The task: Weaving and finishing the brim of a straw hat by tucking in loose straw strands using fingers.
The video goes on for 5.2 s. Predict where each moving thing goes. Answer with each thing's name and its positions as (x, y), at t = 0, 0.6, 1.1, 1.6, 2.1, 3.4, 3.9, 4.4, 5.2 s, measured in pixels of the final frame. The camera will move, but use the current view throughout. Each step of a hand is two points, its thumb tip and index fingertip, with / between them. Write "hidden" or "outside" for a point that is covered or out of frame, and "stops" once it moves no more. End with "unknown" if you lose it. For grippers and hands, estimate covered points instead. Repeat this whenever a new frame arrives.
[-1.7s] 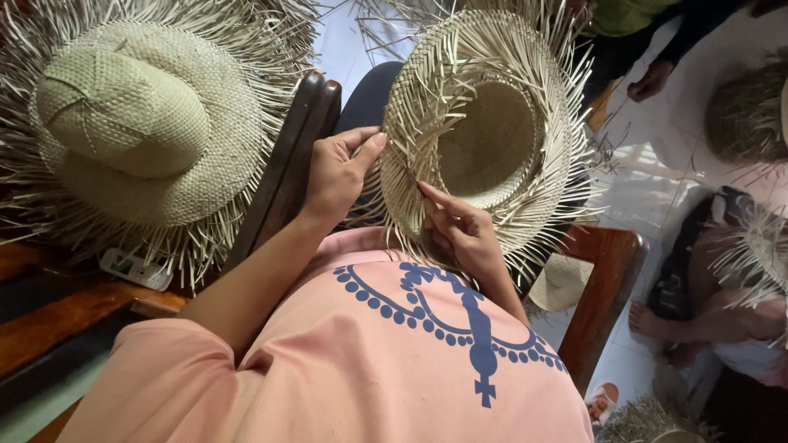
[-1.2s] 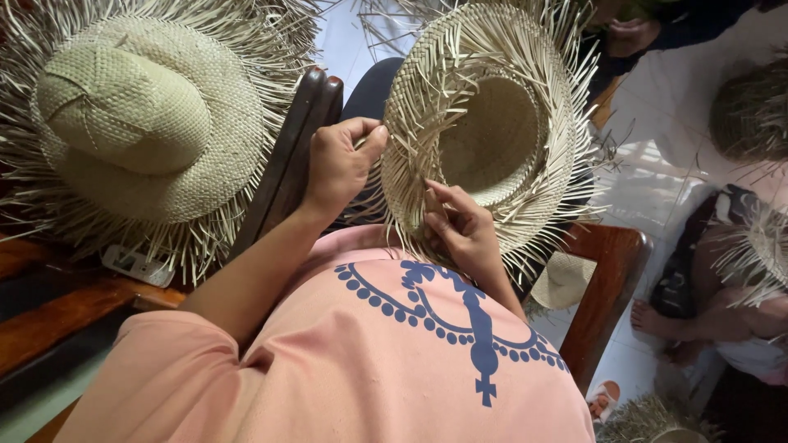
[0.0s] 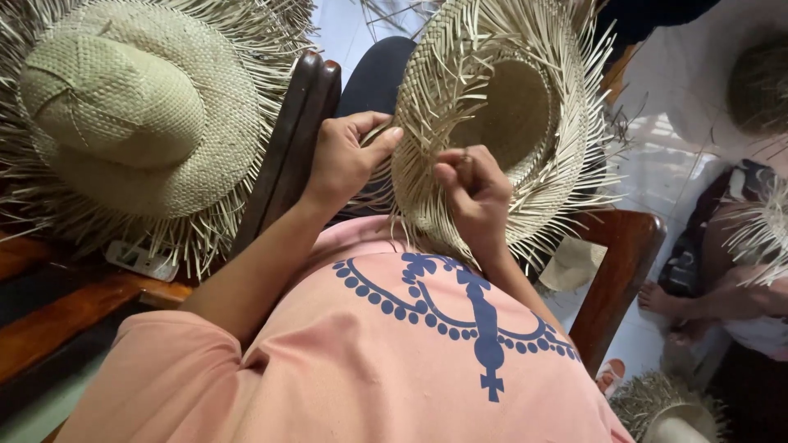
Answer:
small wooden-handled hook tool: (465, 162) (452, 148) (433, 165) (428, 162) (427, 157) (427, 149) (427, 145) (424, 154) (421, 155)
left hand: (403, 129)/(403, 121) (397, 140)/(406, 133) (398, 141)/(407, 136) (397, 141)/(408, 136) (401, 139)/(407, 137) (402, 127)/(412, 132) (375, 108)/(394, 105) (401, 134)/(408, 142) (399, 129)/(399, 122)
right hand: (438, 164)/(467, 194) (449, 172)/(450, 136) (438, 183)/(432, 165) (437, 181)/(430, 165) (430, 177)/(430, 157) (428, 168)/(433, 150) (425, 163)/(439, 149) (423, 169)/(432, 156) (423, 169)/(430, 155)

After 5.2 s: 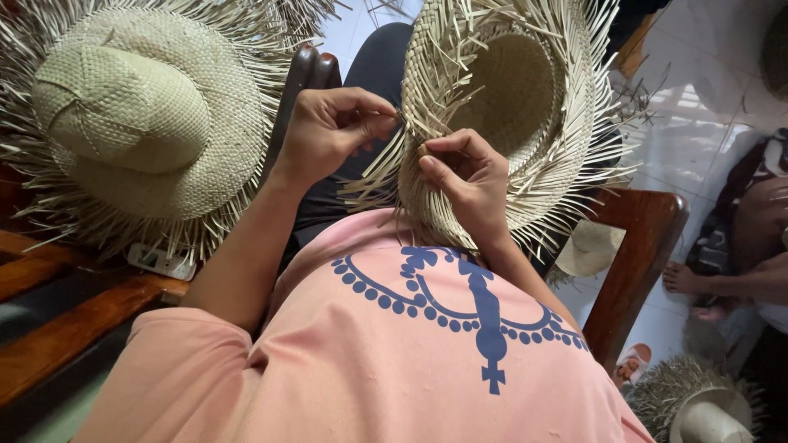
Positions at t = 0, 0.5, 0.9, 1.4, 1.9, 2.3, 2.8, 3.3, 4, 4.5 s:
small wooden-handled hook tool: (421, 145) (419, 144) (417, 141) (415, 141) (415, 143) (417, 139) (416, 141) (425, 158) (459, 155) (499, 154)
left hand: (396, 120)/(395, 112) (384, 109)/(399, 108) (389, 108)/(382, 108) (393, 135)/(390, 139) (396, 121)/(400, 119) (406, 128)/(407, 119) (406, 126)/(406, 108) (398, 124)/(398, 106) (401, 120)/(405, 109) (405, 120)/(408, 115)
right hand: (423, 160)/(430, 145) (420, 159)/(427, 150) (420, 158)/(424, 144) (418, 158)/(423, 139) (433, 166)/(416, 139) (442, 183)/(424, 142) (444, 189)/(422, 140) (453, 203)/(424, 160) (459, 192)/(464, 143) (487, 159)/(495, 130)

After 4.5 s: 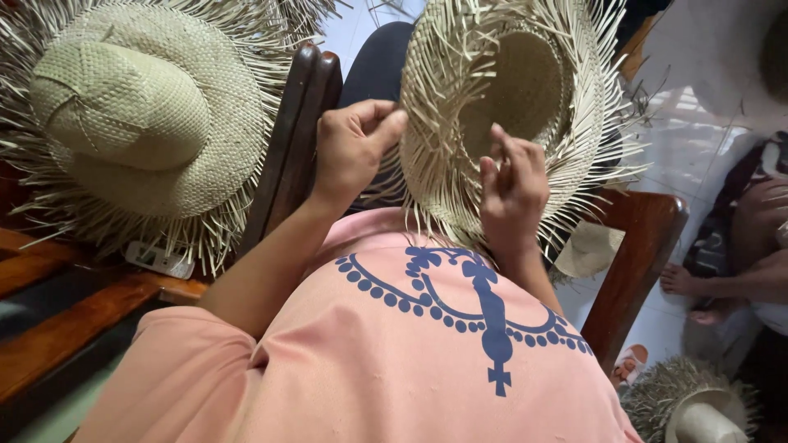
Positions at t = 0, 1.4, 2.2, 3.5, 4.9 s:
partly finished fringed straw hat: (502, 103) (496, 122) (499, 119) stops
small wooden-handled hook tool: (499, 154) (443, 135) (436, 146) (431, 128) (436, 126)
left hand: (405, 119)/(408, 114) (407, 105)/(410, 106) (413, 103)/(417, 99) (415, 97)/(422, 101) (383, 55)/(400, 56)
right hand: (486, 159)/(495, 130) (457, 171)/(448, 118) (443, 160)/(437, 132) (439, 149)/(435, 125) (427, 147)/(440, 125)

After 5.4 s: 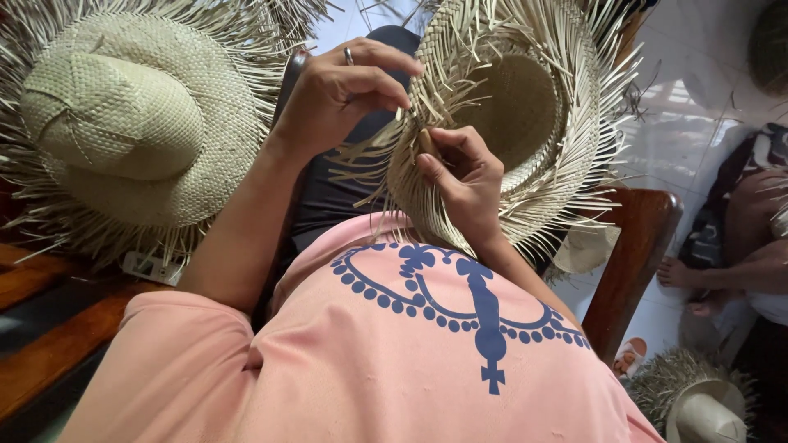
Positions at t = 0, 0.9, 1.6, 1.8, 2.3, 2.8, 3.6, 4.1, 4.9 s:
left hand: (409, 100)/(407, 103) (396, 98)/(395, 99) (407, 95)/(394, 74) (383, 91)/(412, 92) (383, 79)/(403, 95) (400, 88)/(409, 91) (392, 111)/(385, 117) (394, 108)/(392, 109) (403, 95)/(404, 94)

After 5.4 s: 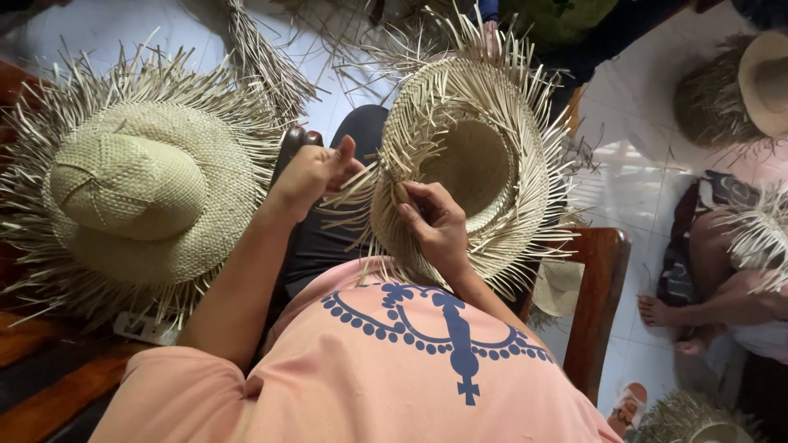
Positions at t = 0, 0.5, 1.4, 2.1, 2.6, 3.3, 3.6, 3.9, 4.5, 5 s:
small wooden-handled hook tool: (400, 191) (397, 190) (399, 192) (402, 199) (398, 202) (421, 205) (418, 223) (460, 195) (430, 186) (411, 181)
left hand: (351, 138)/(366, 176) (376, 165)/(378, 165) (382, 157)/(385, 157) (381, 149)/(384, 148) (369, 157)/(376, 162) (377, 160)/(384, 162) (370, 156)/(377, 150) (370, 156)/(378, 147) (379, 147)/(386, 148) (377, 169)/(385, 162)
right hand: (400, 205)/(406, 184) (394, 208)/(403, 184) (402, 207)/(405, 182) (423, 230)/(408, 198) (412, 235)/(406, 202) (416, 222)/(420, 194) (404, 233)/(403, 212) (449, 205)/(452, 208) (405, 190)/(425, 210) (386, 182)/(394, 195)

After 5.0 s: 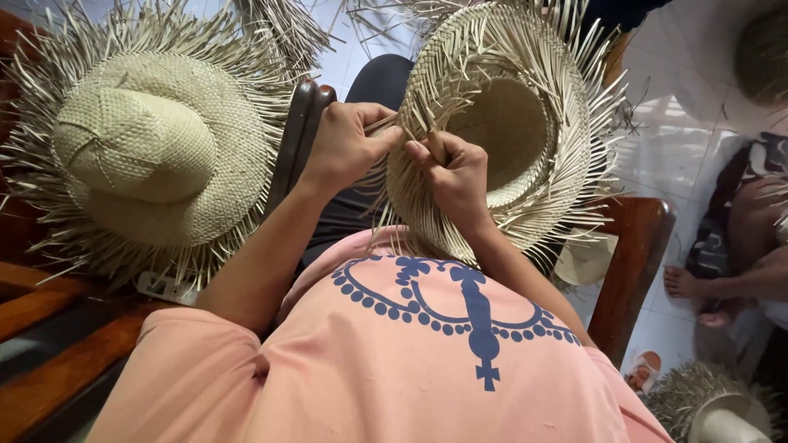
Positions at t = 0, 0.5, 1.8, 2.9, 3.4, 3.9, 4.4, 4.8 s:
small wooden-handled hook tool: (436, 144) (442, 160) (432, 157) (429, 155) (427, 150) (425, 147) (431, 143) (429, 140)
left hand: (397, 130)/(407, 122) (393, 139)/(397, 131) (395, 128)/(405, 126) (396, 129)/(406, 127) (403, 125)/(411, 122) (400, 125)/(408, 123) (400, 115)/(411, 120) (402, 125)/(411, 127)
right hand: (407, 146)/(416, 160) (447, 171)/(435, 144) (435, 180)/(434, 155) (433, 179)/(436, 152) (429, 175)/(434, 150) (427, 172)/(432, 147) (436, 162)/(438, 144) (435, 152)/(435, 136)

